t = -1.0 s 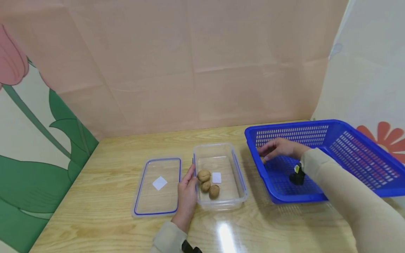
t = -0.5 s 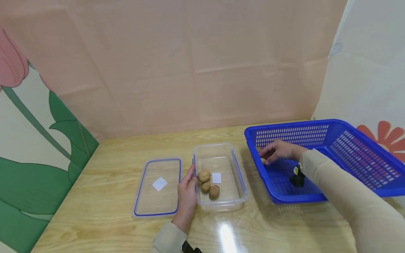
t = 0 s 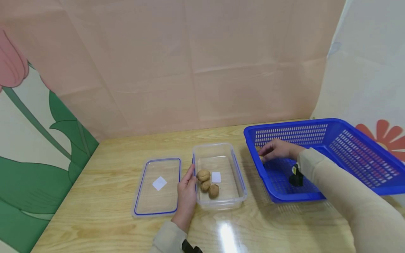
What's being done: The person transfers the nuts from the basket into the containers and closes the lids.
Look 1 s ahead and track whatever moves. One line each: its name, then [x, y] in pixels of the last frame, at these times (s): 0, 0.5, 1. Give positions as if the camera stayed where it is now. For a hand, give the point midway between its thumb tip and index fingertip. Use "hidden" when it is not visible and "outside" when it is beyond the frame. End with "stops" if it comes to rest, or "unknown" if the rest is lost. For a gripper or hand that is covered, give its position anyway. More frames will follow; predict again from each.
walnut: [263, 159] [262, 160] [261, 149]
right hand: [269, 159] [269, 161] [269, 149]

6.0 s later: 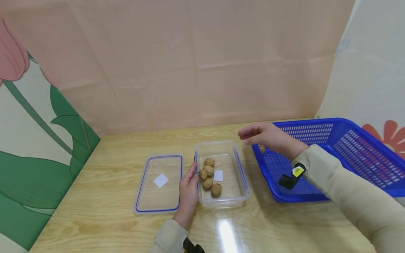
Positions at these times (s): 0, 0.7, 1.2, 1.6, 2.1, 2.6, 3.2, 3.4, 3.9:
walnut: [262, 148] [262, 148] [262, 148] [262, 148] [262, 149] [262, 149] [262, 139] [262, 135] [254, 131]
right hand: [249, 138] [267, 139] [268, 146] [268, 148] [268, 151] [268, 150] [269, 138] [270, 134] [262, 129]

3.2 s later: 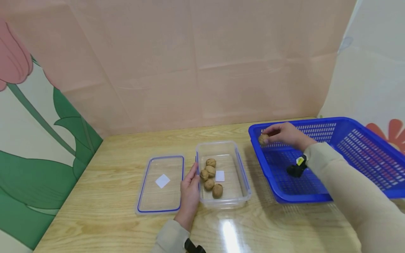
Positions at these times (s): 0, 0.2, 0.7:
walnut: [263, 139] [263, 135] [255, 131]
right hand: [271, 138] [272, 134] [264, 129]

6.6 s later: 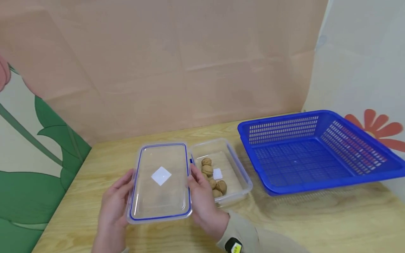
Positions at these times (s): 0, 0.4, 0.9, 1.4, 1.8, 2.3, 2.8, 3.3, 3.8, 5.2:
clear plastic lid with blue seal: [161, 181] [192, 169] [217, 160] [215, 142] [217, 152] [210, 167] stops
left hand: [143, 172] [170, 165] [194, 159] [191, 154] [188, 162] [188, 176] [191, 179] [196, 180] [196, 178] [195, 176]
right hand: [198, 170] [226, 159] [251, 150] [253, 146] [259, 147] [248, 166] [246, 175] [245, 173] [242, 171] [242, 168]

